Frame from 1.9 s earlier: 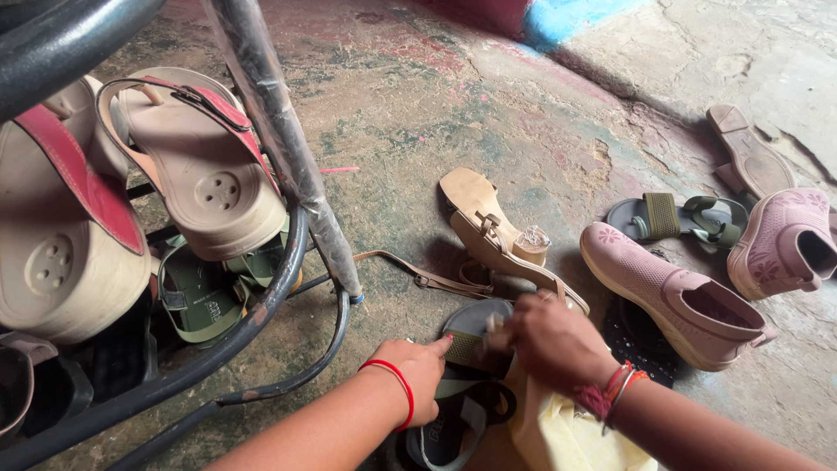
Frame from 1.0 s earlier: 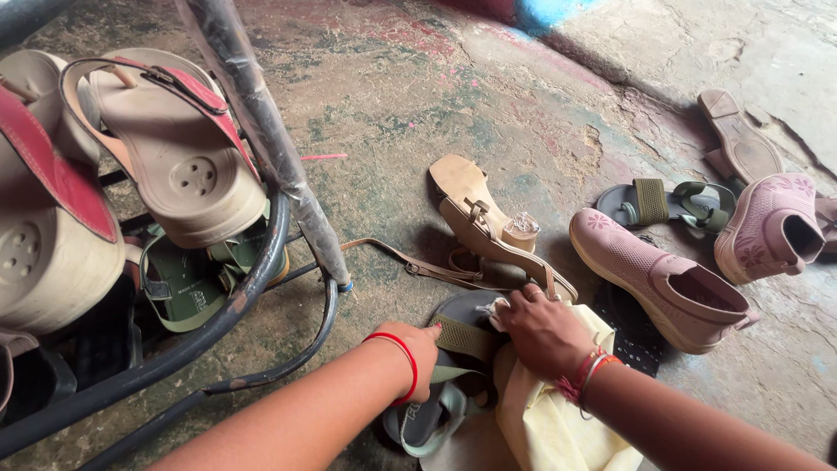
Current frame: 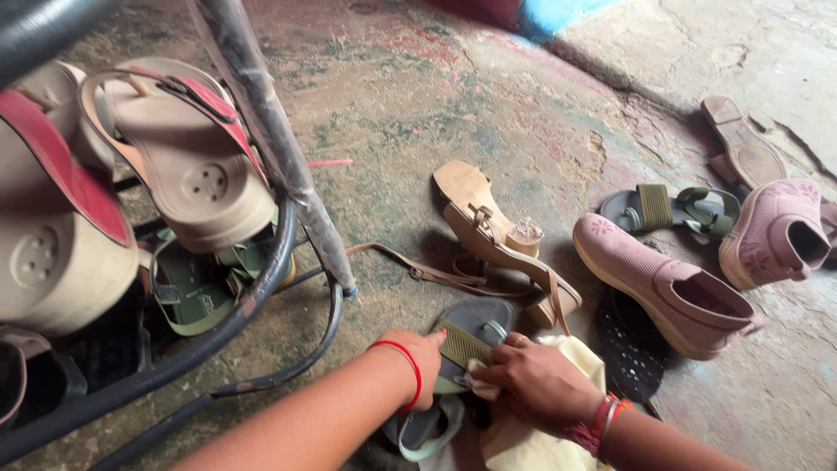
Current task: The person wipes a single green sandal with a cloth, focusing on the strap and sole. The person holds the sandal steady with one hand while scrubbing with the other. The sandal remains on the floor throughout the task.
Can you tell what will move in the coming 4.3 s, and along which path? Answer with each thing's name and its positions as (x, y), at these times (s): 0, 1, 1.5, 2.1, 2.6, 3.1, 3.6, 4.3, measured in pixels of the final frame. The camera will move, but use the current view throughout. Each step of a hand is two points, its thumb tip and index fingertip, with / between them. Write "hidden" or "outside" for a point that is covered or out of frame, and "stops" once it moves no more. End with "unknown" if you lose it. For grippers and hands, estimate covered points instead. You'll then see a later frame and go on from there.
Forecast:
green strappy sandal: (451, 370) (445, 381) outside outside (37, 467) outside outside hidden
cream cloth: (539, 419) (568, 412) hidden hidden hidden hidden hidden hidden
left hand: (411, 395)/(435, 330) (388, 376)/(389, 376) (381, 441)/(371, 442) outside outside outside outside unknown
right hand: (501, 393)/(479, 376) (543, 404)/(531, 386) outside/(485, 449) outside outside outside outside unknown

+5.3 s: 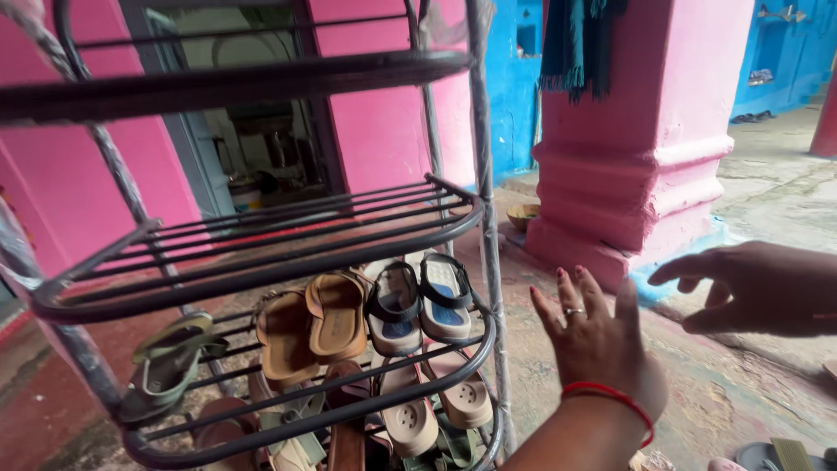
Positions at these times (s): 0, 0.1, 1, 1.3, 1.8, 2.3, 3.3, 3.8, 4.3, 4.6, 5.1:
green strappy sandal: (782, 458) (782, 458) (782, 458) (782, 458) (664, 461) (667, 463) outside outside stops
left hand: (637, 344)/(621, 275) (651, 343)/(629, 270) (484, 409)/(506, 359) (502, 446)/(481, 385) outside/(456, 422) outside/(469, 432) outside outside outside outside outside
right hand: (685, 327)/(653, 278) (700, 339)/(664, 297) (673, 453)/(623, 418) outside outside/(632, 466) (642, 458)/(642, 464) outside outside outside outside outside

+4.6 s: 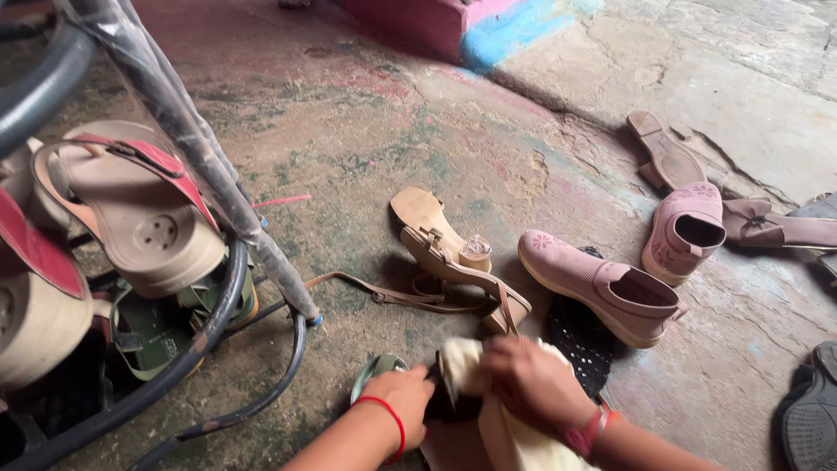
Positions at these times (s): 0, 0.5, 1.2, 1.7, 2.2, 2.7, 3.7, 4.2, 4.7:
green strappy sandal: (421, 389) (423, 379) (429, 376) (427, 376) (423, 383) (423, 380) (428, 380) (462, 385) (448, 370)
cream cloth: (507, 412) (504, 438) (512, 416) (521, 402) (514, 416) (506, 421) (506, 436) (538, 404) (495, 424)
left hand: (420, 432)/(425, 393) (409, 432)/(428, 377) (410, 438)/(427, 379) (422, 430)/(434, 387) (413, 438)/(434, 371) (413, 434)/(436, 361) (436, 368)/(449, 362) (433, 355)/(428, 353) (433, 373)/(430, 358)
right hand: (497, 389)/(479, 371) (487, 428)/(456, 406) (499, 432)/(468, 415) (509, 404)/(486, 389) (506, 394)/(474, 367) (488, 395)/(474, 368) (501, 432)/(484, 406) (532, 355)/(532, 339) (466, 372)/(465, 371)

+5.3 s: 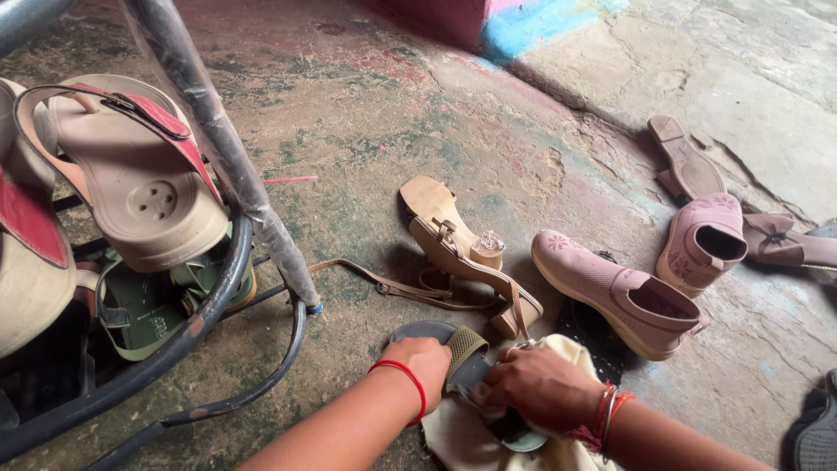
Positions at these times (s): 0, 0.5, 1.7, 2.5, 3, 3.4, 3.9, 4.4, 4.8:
green strappy sandal: (467, 377) (457, 362) (453, 355) (454, 356) (452, 348) (440, 338) (425, 333) stops
cream cloth: (517, 419) (541, 373) (540, 393) (528, 408) (523, 426) (538, 416) (539, 417) (531, 421) (521, 428)
left hand: (427, 386)/(436, 371) (428, 390)/(430, 375) (472, 356)/(462, 345) (451, 386)/(436, 375) (436, 375)/(434, 363) (511, 412)/(490, 366) (480, 365)/(476, 361) (450, 340)/(455, 327) (438, 340)/(443, 328)
right hand: (503, 400)/(490, 405) (492, 389)/(488, 382) (541, 388)/(518, 370) (497, 406)/(482, 392) (504, 416)/(485, 408) (574, 364)/(564, 345) (577, 375)/(563, 348) (500, 392)/(479, 373) (494, 400)/(468, 385)

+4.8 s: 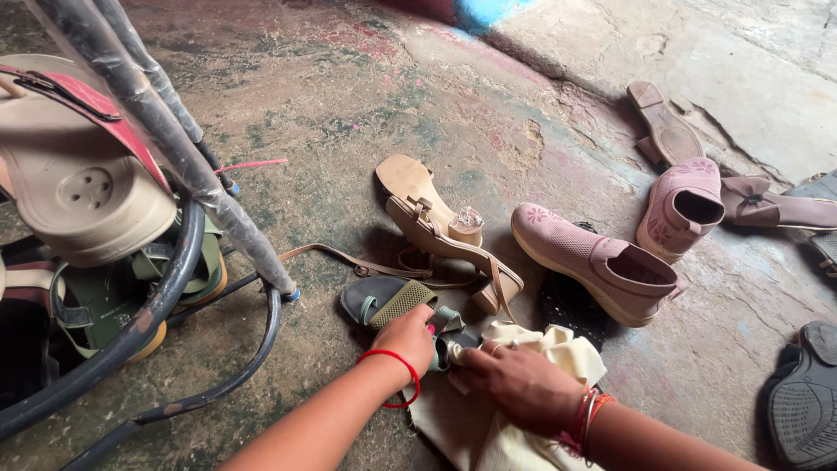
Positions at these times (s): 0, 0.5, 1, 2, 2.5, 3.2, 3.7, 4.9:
green strappy sandal: (413, 321) (417, 320) (417, 322) (414, 321) (418, 317) (416, 318) (423, 348) (437, 373)
cream cloth: (510, 408) (511, 410) (513, 413) (526, 377) (514, 378) (500, 396) (510, 413) (517, 377)
left hand: (424, 326)/(429, 313) (422, 328)/(429, 314) (419, 331)/(430, 317) (414, 359)/(428, 343) (447, 341)/(441, 342) (464, 292)/(461, 294) (474, 294)/(475, 301) (427, 341)/(435, 321)
right hand: (482, 383)/(456, 369) (491, 381)/(470, 366) (516, 357)/(497, 345) (485, 348)/(459, 322) (494, 348)/(475, 310) (511, 374)/(484, 338) (506, 366)/(494, 320) (549, 313)/(539, 283)

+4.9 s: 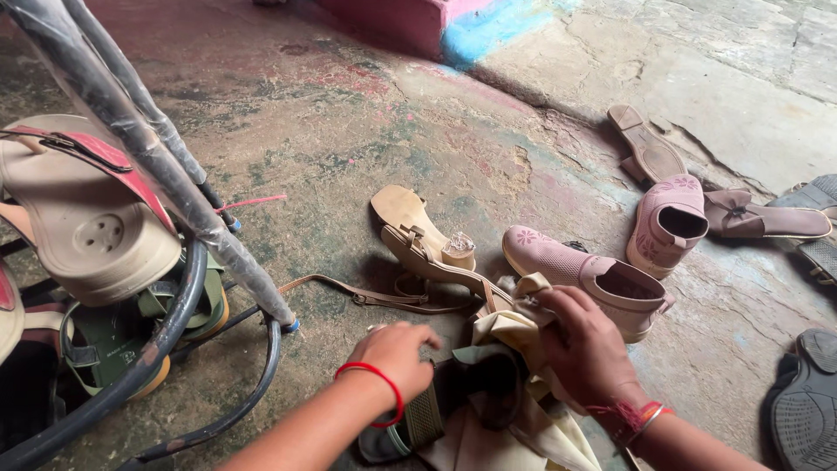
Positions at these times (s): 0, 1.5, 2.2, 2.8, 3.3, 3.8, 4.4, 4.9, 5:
green strappy sandal: (438, 399) (436, 395) (449, 388) (497, 350) (424, 353) (410, 378) stops
cream cloth: (517, 399) (516, 389) (498, 367) (526, 325) (523, 346) (478, 356) (473, 360) stops
left hand: (426, 367)/(434, 346) (427, 397)/(424, 379) (459, 378)/(449, 374) (503, 323)/(482, 331) (431, 325)/(423, 331) (416, 376)/(408, 375) (409, 375)/(404, 375) stops
right hand: (544, 333)/(532, 304) (556, 344)/(538, 325) (504, 400)/(488, 387) (568, 331)/(564, 321) (600, 325)/(591, 303) (492, 406)/(468, 384) (481, 428)/(456, 398) (485, 385)/(449, 355) (495, 400)/(460, 371)

